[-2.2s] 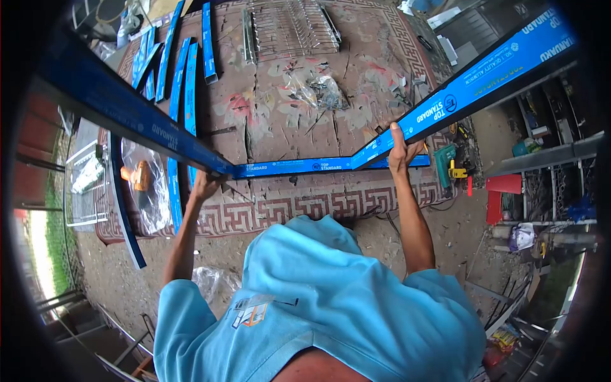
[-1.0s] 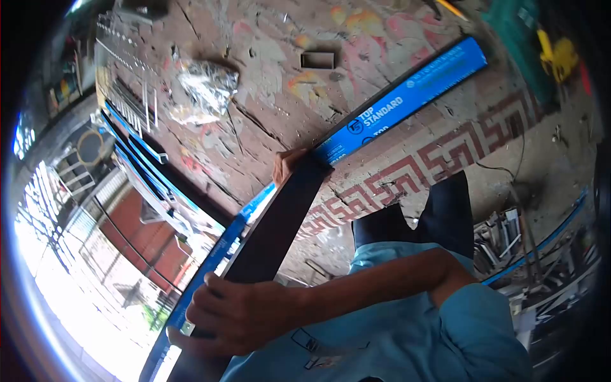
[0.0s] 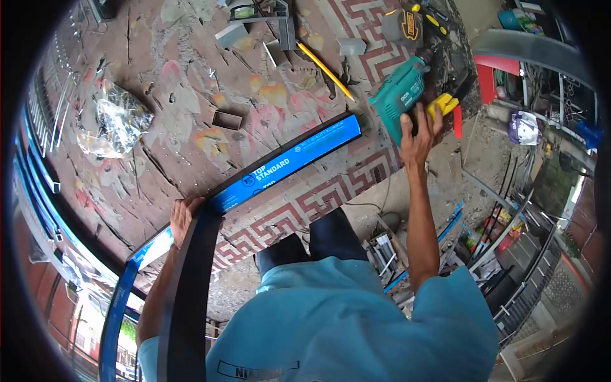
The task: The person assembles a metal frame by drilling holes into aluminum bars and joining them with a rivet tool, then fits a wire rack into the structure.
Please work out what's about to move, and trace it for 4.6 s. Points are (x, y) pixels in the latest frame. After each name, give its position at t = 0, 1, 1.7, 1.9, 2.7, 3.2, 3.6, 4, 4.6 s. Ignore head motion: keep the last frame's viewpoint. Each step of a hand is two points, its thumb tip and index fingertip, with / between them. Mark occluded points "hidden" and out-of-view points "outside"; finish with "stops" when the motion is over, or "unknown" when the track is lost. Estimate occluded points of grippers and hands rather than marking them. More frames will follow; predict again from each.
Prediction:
blue and black aluminum frame: (191, 277) (201, 293) (203, 288) (206, 286) (210, 288) (211, 289) (210, 294) (206, 298) (198, 308)
green electric drill: (399, 93) (320, 180) (299, 179) (299, 178) (299, 186) (296, 186) (297, 187) (296, 191) (295, 193)
left hand: (213, 217)/(198, 201) (203, 214)/(199, 198) (204, 216)/(200, 196) (204, 216)/(201, 196) (201, 213)/(200, 196) (200, 215)/(200, 197) (200, 215)/(200, 196) (200, 213)/(201, 195) (205, 213)/(203, 198)
right hand: (400, 115)/(417, 102) (359, 197)/(324, 185) (337, 193)/(306, 184) (338, 190)/(307, 184) (336, 207)/(311, 194) (334, 208)/(308, 195) (334, 208)/(310, 195) (333, 212)/(306, 185) (335, 212)/(306, 180)

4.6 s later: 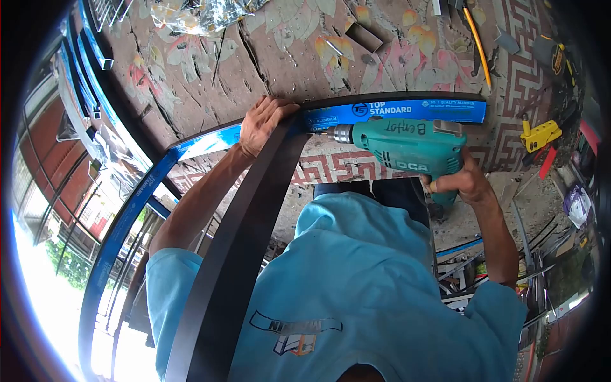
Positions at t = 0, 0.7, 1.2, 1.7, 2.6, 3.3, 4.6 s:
blue and black aluminum frame: (243, 229) (246, 225) (245, 204) (261, 241) (261, 241) (261, 241) (240, 216)
green electric drill: (412, 149) (405, 145) (527, 59) (499, 22) stops
yellow hand rivet tool: (540, 136) (540, 136) (540, 136) (540, 136) (538, 250) (457, 118) (353, 158)
small silver rivet: hidden hidden hidden hidden (150, 12) hidden (307, 137)
left hand: (290, 124)/(297, 107) (279, 120)/(292, 107) (292, 126)/(294, 108) (219, 61)/(227, 45) (178, 3)/outside unknown
right hand: (439, 188)/(424, 141) (429, 188)/(410, 158) (511, 95)/(548, 56) (560, 140)/(567, 121) (534, 258)/(517, 255) (434, 205)/(398, 144) (362, 168)/(339, 168)

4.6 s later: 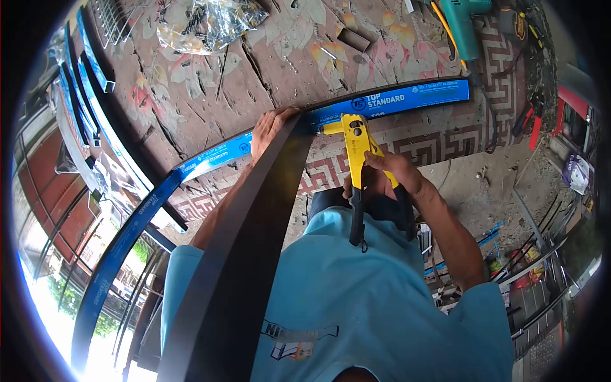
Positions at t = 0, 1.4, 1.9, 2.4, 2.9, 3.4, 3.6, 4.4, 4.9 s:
blue and black aluminum frame: (253, 220) (219, 192) (196, 216) (167, 212) hidden outside outside outside (225, 71)
yellow hand rivet tool: (359, 148) (351, 136) (348, 131) (410, 173) (522, 118) (506, 67) stops
left hand: (304, 135)/(298, 112) (315, 151)/(302, 119) (235, 265)/(178, 239) (264, 293)/(194, 269) unknown
right hand: (371, 152)/(348, 159) (356, 157)/(341, 156) (347, 171)/(336, 173) (408, 216)/(420, 205) (511, 184)/(535, 179) (358, 371)/(320, 319) outside unknown

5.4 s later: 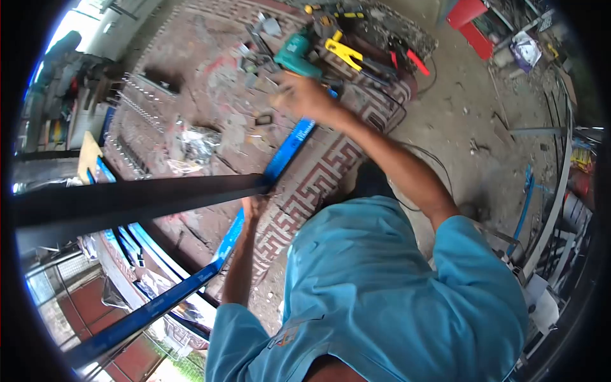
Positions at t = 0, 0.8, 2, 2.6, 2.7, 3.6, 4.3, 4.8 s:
blue and black aluminum frame: (172, 196) (227, 217) (239, 216) (240, 221) (242, 221) (244, 218) (237, 226) (236, 226)
green electric drill: (296, 54) (300, 37) (321, 136) (322, 137) (324, 139) (328, 140) (326, 152) (326, 62)
right hand: (281, 108)/(277, 84) (294, 46)/(296, 27) (324, 125)/(315, 133) (323, 128)/(316, 136) (324, 129)/(317, 136) (323, 131)/(317, 139) (323, 143)/(313, 146) (313, 75)/(296, 48)

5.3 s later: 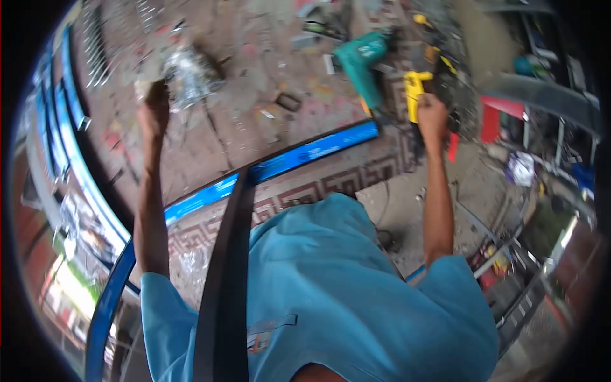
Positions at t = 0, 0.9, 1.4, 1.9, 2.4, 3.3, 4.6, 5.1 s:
blue and black aluminum frame: (229, 258) (229, 258) (229, 258) (229, 258) (222, 279) (206, 249) (207, 280) (207, 294)
yellow hand rivet tool: (415, 95) (461, 119) (295, 89) (313, 132) (348, 153) (289, 191) stops
small silver rivet: hidden (176, 72) (224, 49) (254, 87) (321, 109) hidden hidden hidden
left hand: (176, 100)/(179, 92) (170, 77)/(180, 69) (214, 64)/(229, 45) (237, 93)/(279, 49) (247, 191)/(243, 171) (249, 185)/(241, 174) (238, 183)/(233, 168) (238, 180)/(234, 168)
right hand: (411, 98)/(421, 93) (440, 124)/(441, 119) (295, 111)/(292, 123) (328, 182)/(301, 158) (336, 181)/(327, 154) (288, 200)/(279, 203) (293, 209)/(281, 211) (288, 208)/(281, 211)

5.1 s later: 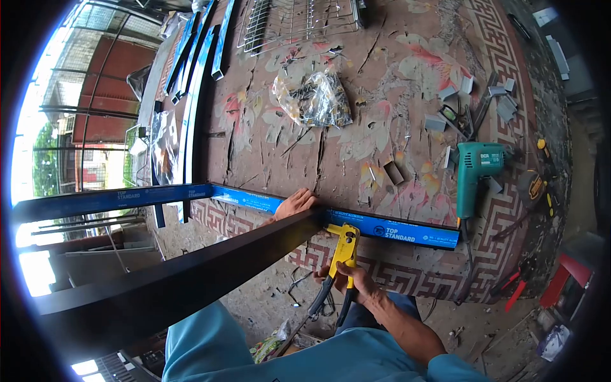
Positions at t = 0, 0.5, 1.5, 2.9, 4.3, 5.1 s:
blue and black aluminum frame: (210, 270) (211, 211) (280, 201) (289, 290) stops
yellow hand rivet tool: (344, 253) (344, 251) (495, 266) (443, 202) stops
clear plastic bag of rivets: (313, 98) (313, 98) (313, 98) (285, 50) (371, 73) (371, 73)
chrome wire rack: (301, 21) (301, 21) (301, 21) (301, 21) (249, 110) (255, 135)
left hand: (312, 214)/(316, 201) (326, 234)/(320, 212) (321, 238)/(313, 204) (253, 60)/(246, 65) (194, 165)/(205, 161) (200, 196)/(201, 189)
right hand: (337, 265)/(329, 263) (330, 257)/(331, 263) (500, 265)/(512, 249) (270, 37)/(285, 22) (319, 110)/(331, 109) (326, 171)/(328, 175)

